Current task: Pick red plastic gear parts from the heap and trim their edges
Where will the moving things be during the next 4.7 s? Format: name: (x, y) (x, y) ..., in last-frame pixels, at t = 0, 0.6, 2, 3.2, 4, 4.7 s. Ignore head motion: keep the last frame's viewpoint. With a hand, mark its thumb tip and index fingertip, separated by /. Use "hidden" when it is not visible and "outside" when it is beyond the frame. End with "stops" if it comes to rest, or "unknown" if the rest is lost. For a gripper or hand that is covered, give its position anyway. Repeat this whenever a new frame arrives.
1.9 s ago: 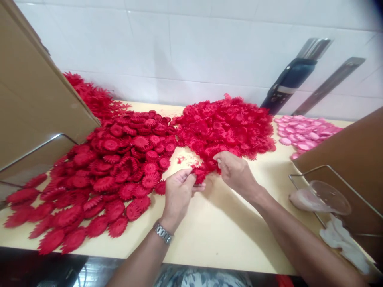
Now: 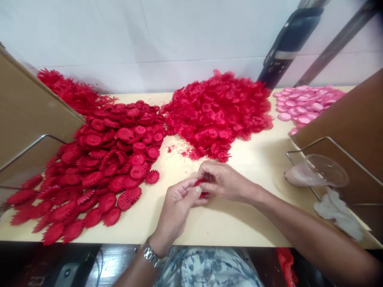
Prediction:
stack of red gear-shaped pieces: (203, 187) (200, 193) (191, 187) (199, 185) (202, 189) (191, 191)
left hand: (204, 187)/(206, 180) (199, 186)/(202, 183) (197, 181)/(193, 182) (202, 183)/(204, 185) (206, 185)/(211, 182) (195, 186)/(199, 190)
right hand: (198, 186)/(203, 184) (200, 182)/(200, 187) (195, 185)/(200, 179) (206, 171)/(204, 176) (199, 180)/(201, 187) (228, 153)/(219, 157)

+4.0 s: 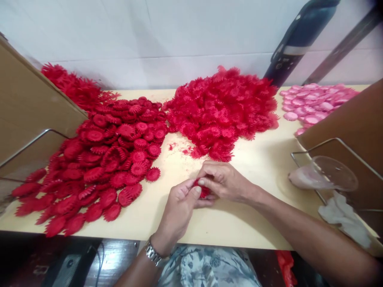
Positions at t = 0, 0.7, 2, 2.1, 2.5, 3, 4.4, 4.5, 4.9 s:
stack of red gear-shaped pieces: (202, 188) (191, 190) (196, 184) (190, 174) (198, 160) (201, 162) (191, 158) (190, 158) (201, 165)
left hand: (207, 185)/(212, 181) (196, 184)/(199, 189) (198, 178)/(202, 184) (195, 170)/(198, 176) (203, 156)/(208, 157) (202, 156)/(207, 157) (190, 151)/(192, 159) (192, 151)/(195, 159) (202, 159)/(208, 162)
right hand: (199, 179)/(201, 186) (231, 152)/(221, 156) (220, 159)/(215, 167) (231, 148)/(222, 153) (202, 160)/(204, 153) (203, 156)/(196, 159) (228, 139)/(226, 143) (221, 142)/(221, 142) (201, 159)/(203, 163)

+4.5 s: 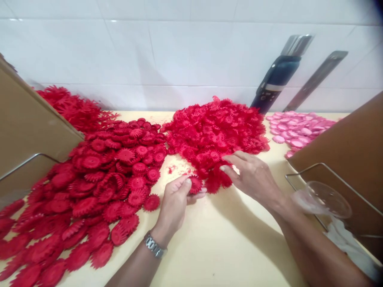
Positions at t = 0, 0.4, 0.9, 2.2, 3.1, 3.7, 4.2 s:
stack of red gear-shaped pieces: (194, 185) (206, 193) (200, 191) (196, 187) (205, 190) (205, 186) (196, 189)
left hand: (197, 179)/(199, 186) (208, 187)/(213, 189) (201, 183)/(205, 189) (197, 180)/(200, 190) (204, 183)/(212, 186) (205, 182)/(207, 179) (201, 181)/(198, 178)
right hand: (224, 167)/(223, 167) (205, 186)/(207, 190) (224, 171)/(218, 178) (226, 168)/(217, 170) (205, 187)/(207, 190) (200, 187)/(199, 179) (311, 203)/(316, 204)

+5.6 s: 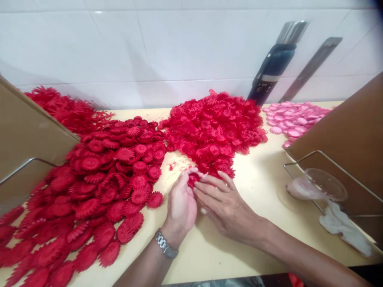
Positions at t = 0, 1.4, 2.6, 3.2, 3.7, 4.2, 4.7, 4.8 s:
stack of red gear-shaped pieces: (193, 181) (205, 185) (209, 187) (203, 182) (210, 186) (208, 185) (212, 184) (212, 183)
left hand: (189, 170)/(196, 170) (207, 178)/(214, 177) (210, 180)/(218, 182) (202, 176)/(208, 181) (210, 179)/(214, 190) (205, 179)/(210, 187) (211, 183)/(214, 179) (210, 182)/(214, 179)
right hand: (204, 204)/(194, 191) (206, 178)/(199, 170) (206, 180)/(209, 187) (220, 164)/(219, 155) (208, 179)/(207, 182) (208, 179)/(203, 178) (213, 174)/(212, 179) (215, 170)/(215, 176)

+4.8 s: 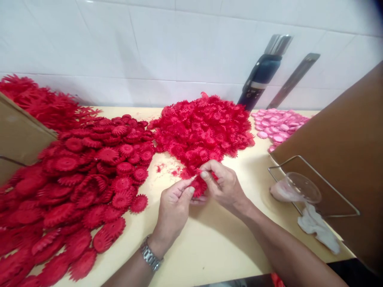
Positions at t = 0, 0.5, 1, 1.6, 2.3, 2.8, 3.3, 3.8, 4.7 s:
stack of red gear-shaped pieces: (198, 187) (195, 188) (198, 188) (192, 190) (193, 190) (197, 188) (192, 191) (192, 187) (202, 196)
left hand: (196, 186)/(200, 182) (194, 185)/(196, 185) (196, 185)/(204, 188) (191, 184)/(193, 195) (192, 185)/(195, 201) (194, 185)/(194, 202) (191, 183)/(194, 196) (190, 183)/(192, 186) (206, 194)/(208, 204)
right hand: (202, 173)/(201, 180) (214, 164)/(210, 168) (192, 186)/(194, 188) (198, 181)/(191, 186) (206, 175)/(202, 182) (208, 169)/(208, 182) (225, 160)/(222, 166) (222, 167)/(217, 164) (196, 203)/(200, 195)

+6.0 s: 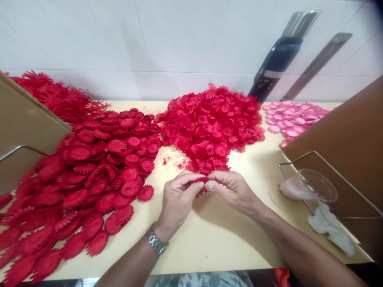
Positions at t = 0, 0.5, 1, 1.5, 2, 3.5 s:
stack of red gear-shaped pieces: (202, 183) (192, 183) (205, 189) (195, 185) (201, 190) (199, 187)
left hand: (206, 183)/(206, 181) (197, 178)/(195, 191) (205, 181)/(203, 197) (198, 178)/(196, 183) (207, 180)/(199, 195) (201, 179)/(195, 195)
right hand: (205, 185)/(203, 194) (213, 175)/(208, 181) (205, 183)/(212, 190) (228, 167)/(226, 173) (202, 190)/(213, 194) (209, 182)/(209, 186)

